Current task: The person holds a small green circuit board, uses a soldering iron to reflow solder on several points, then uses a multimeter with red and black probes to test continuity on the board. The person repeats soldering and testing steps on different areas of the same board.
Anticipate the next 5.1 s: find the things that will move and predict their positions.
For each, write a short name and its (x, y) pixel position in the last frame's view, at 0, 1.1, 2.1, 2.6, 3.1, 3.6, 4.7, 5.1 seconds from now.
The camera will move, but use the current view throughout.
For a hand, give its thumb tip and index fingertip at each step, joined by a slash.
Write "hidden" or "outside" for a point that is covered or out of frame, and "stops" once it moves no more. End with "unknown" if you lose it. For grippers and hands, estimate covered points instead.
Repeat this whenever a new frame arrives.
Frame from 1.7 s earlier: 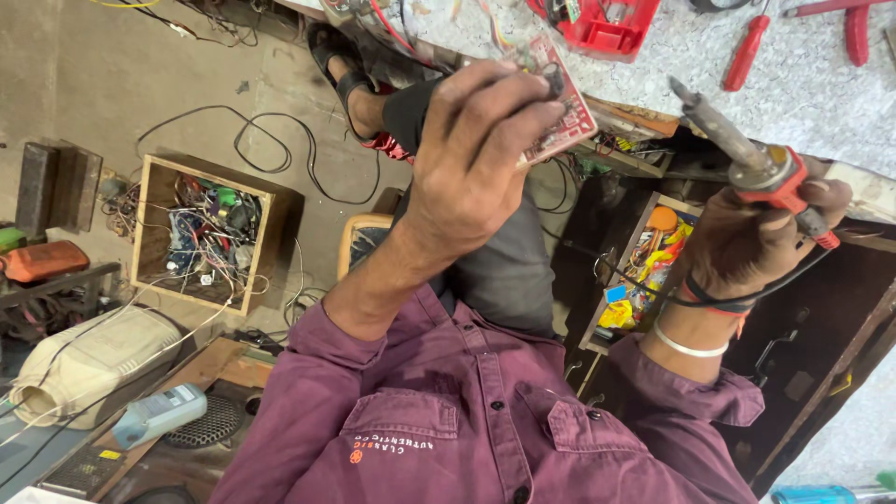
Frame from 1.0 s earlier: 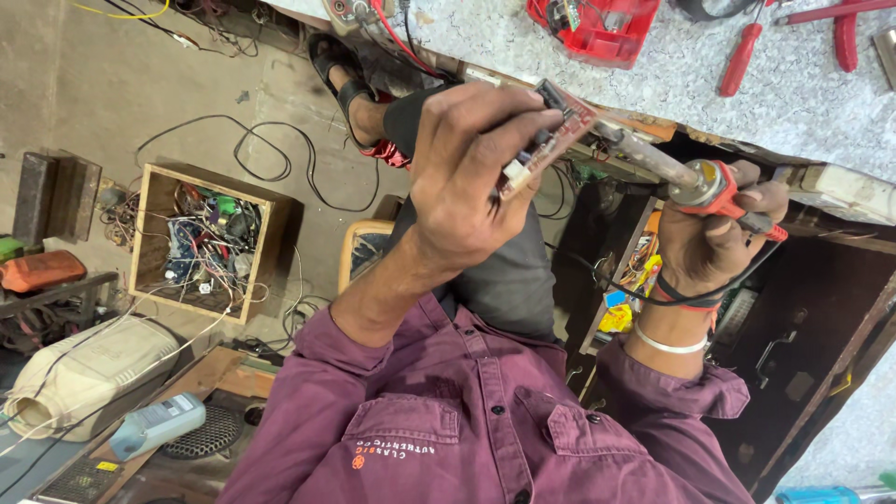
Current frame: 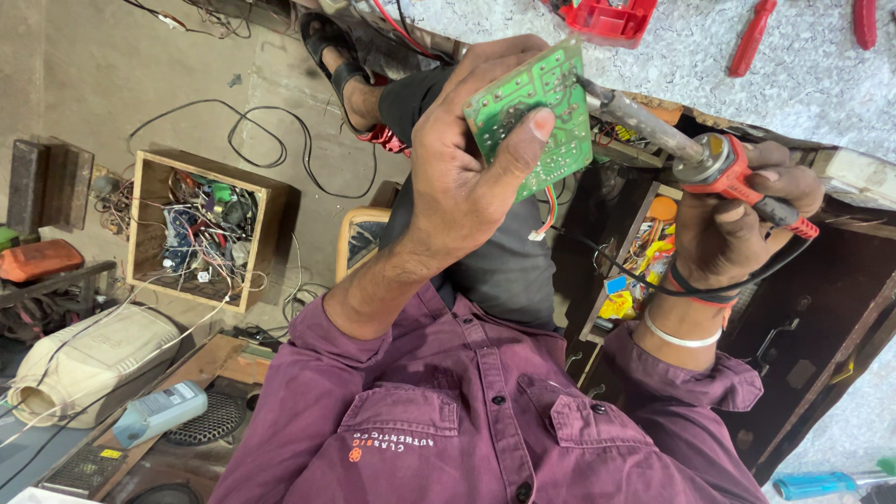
small green circuit board: (532, 118) (578, 85) (542, 84) (567, 80) (572, 81) (561, 76) stops
red-handled soldering iron: (711, 164) (682, 149) (685, 147) (692, 146) (689, 152) (665, 162) (667, 143) (662, 153)
left hand: (545, 121)/(543, 78) (573, 111)/(569, 84) (559, 94)/(533, 39) (564, 98)/(545, 37) (571, 96)/(551, 43) (557, 97)/(532, 11) (564, 90)/(542, 16) (562, 92)/(540, 16)
right hand: (731, 215)/(768, 180) (703, 182)/(725, 157) (706, 195)/(724, 170) (710, 197)/(734, 168) (703, 202)/(729, 172) (670, 216)/(708, 190) (692, 181)/(707, 156) (665, 206)/(700, 181)

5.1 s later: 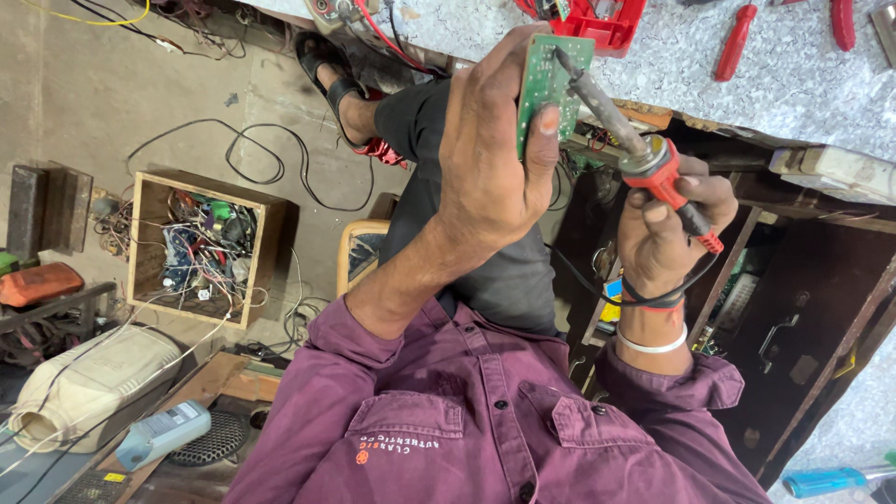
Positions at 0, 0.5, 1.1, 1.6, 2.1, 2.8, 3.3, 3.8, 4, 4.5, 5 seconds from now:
small green circuit board: (554, 92) (537, 96) (529, 104) (529, 104) (507, 123) (848, 201) outside outside outside outside (846, 141)
red-handled soldering iron: (650, 164) (637, 179) (629, 193) (643, 184) (609, 193) outside outside outside outside outside outside
left hand: (554, 110)/(533, 43) (526, 99)/(521, 47) (509, 104)/(516, 50) (505, 107)/(515, 49) (483, 113)/(493, 77) (836, 219)/outside outside outside outside outside (830, 192)/(893, 103)
right hand: (654, 213)/(686, 188) (628, 220)/(649, 222) (633, 257)/(639, 241) (633, 225)/(658, 225) (613, 228)/(626, 231) outside outside outside outside outside outside

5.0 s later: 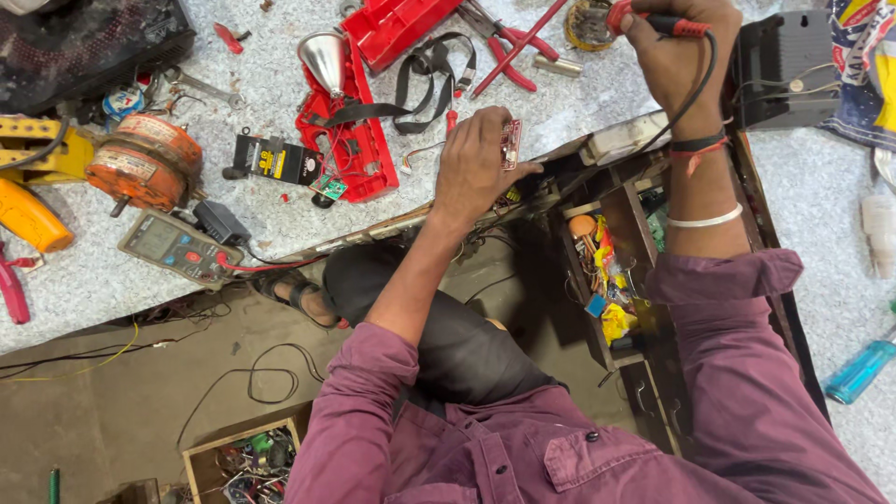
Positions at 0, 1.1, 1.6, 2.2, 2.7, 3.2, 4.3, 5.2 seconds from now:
small green circuit board: (510, 143) (371, 230) (361, 234) (364, 233) (363, 235) (337, 241) (338, 243) (345, 249)
red-handled soldering iron: (622, 17) (485, 230) (475, 228) (480, 224) (482, 220) (475, 225) (460, 244) (474, 245)
left hand: (538, 170)/(505, 113) (299, 266)/(352, 204) (294, 276)/(350, 207) (291, 274)/(351, 207) (282, 271)/(351, 210) (298, 290)/(338, 216) (331, 289)/(321, 227) (313, 289)/(348, 224)
right hand: (632, 23)/(633, 10) (509, 253)/(527, 224) (498, 245)/(512, 219) (504, 239)/(515, 215) (511, 233)/(515, 212) (505, 237)/(502, 218) (484, 266)/(484, 241) (485, 274)/(498, 255)

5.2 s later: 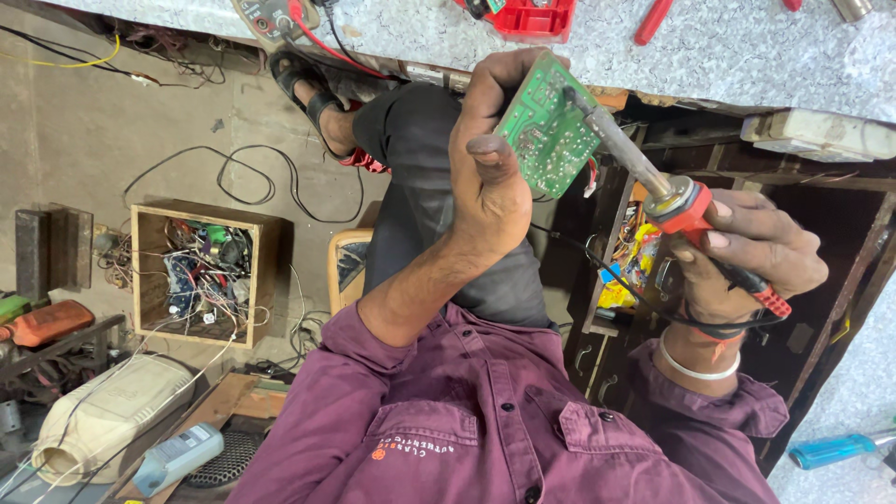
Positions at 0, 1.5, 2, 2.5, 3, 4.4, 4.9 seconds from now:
small green circuit board: (549, 126) (546, 151) (510, 135) (448, 105) (519, 76) (556, 81) (546, 88)
red-handled soldering iron: (679, 206) (676, 229) outside outside outside (685, 138) (662, 187)
left hand: (491, 168)/(549, 83) (481, 137)/(509, 96) (460, 126)/(432, 50) (494, 125)/(325, 19) (444, 47)/(501, 10) (526, 83)/(549, 27) (509, 67)/(539, 46)
right hand: (670, 251)/(706, 238) (672, 269)/(702, 258) outside outside outside (733, 166)/(728, 142) (662, 232)/(689, 215)

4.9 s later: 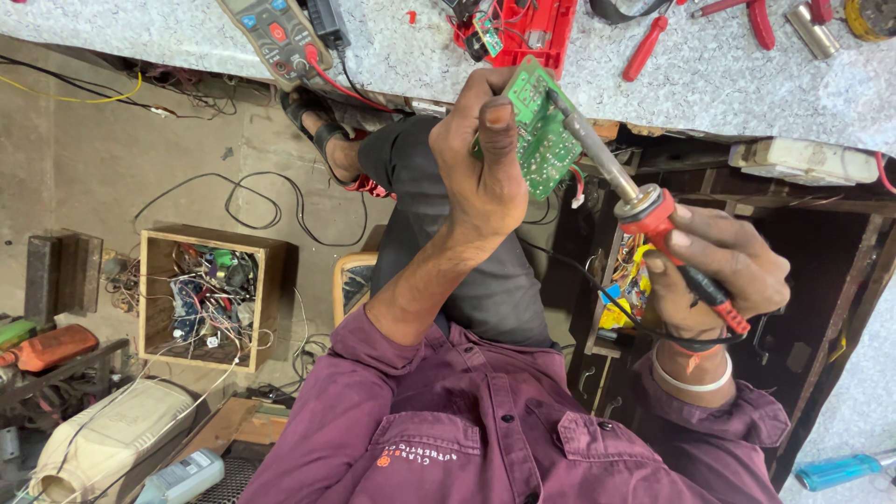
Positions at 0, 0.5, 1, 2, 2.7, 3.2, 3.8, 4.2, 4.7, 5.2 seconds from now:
small green circuit board: (536, 127) (531, 139) (566, 148) (617, 158) (618, 156) (604, 158) (557, 168) (564, 171) (564, 166) (571, 163)
red-handled soldering iron: (645, 213) (641, 224) (820, 146) (714, 188) (707, 199) (695, 188) (706, 238) (686, 227) (684, 216) (687, 226)
left hand: (502, 111)/(529, 90) (524, 107)/(526, 85) (606, 216)/(567, 108) (625, 184)/(573, 92) (628, 186)/(566, 67) (595, 172)/(553, 58) (532, 179)/(500, 35) (526, 186)/(515, 38) (537, 178)/(513, 46) (562, 169)/(513, 57)
right hand: (647, 254)/(672, 238) (645, 260)/(666, 250) (868, 218)/(825, 158) (633, 216)/(686, 231) (623, 226)/(672, 242) (616, 235)/(672, 237) (753, 271)/(756, 248) (733, 245)/(735, 228) (734, 230)/(723, 229) (733, 251)/(731, 239)

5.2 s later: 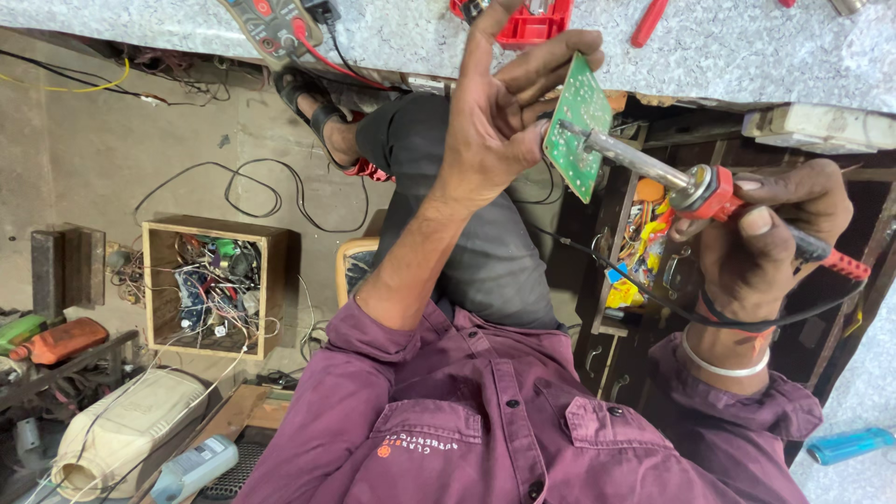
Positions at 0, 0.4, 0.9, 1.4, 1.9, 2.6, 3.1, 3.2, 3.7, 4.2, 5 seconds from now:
small green circuit board: (578, 126) (587, 133) (573, 167) (572, 174) (571, 173) (573, 171) (576, 166) (575, 165) (571, 167) (572, 159) (615, 127)
red-handled soldering iron: (707, 193) (710, 183) (722, 202) (717, 208) (717, 205) (716, 193) (705, 168) (705, 168) (702, 191) (770, 168) (703, 121)
left hand: (569, 134)/(512, 6) (568, 130)/(516, 8) (529, 161)/(546, 16) (528, 163)/(557, 13) (525, 161)/(554, 24) (528, 159)/(557, 18) (525, 163)/(554, 24) (524, 163)/(551, 25) (525, 158)/(558, 32) (539, 132)/(555, 25) (616, 127)/(614, 86)
right hand: (760, 217)/(755, 205) (762, 209)/(760, 205) (764, 240)/(761, 215) (755, 253)/(756, 214) (756, 248)/(755, 220) (763, 229)/(752, 202) (762, 180)/(738, 176) (759, 181)/(737, 177) (740, 236)/(741, 207) (803, 218)/(808, 168) (651, 151)/(716, 142)

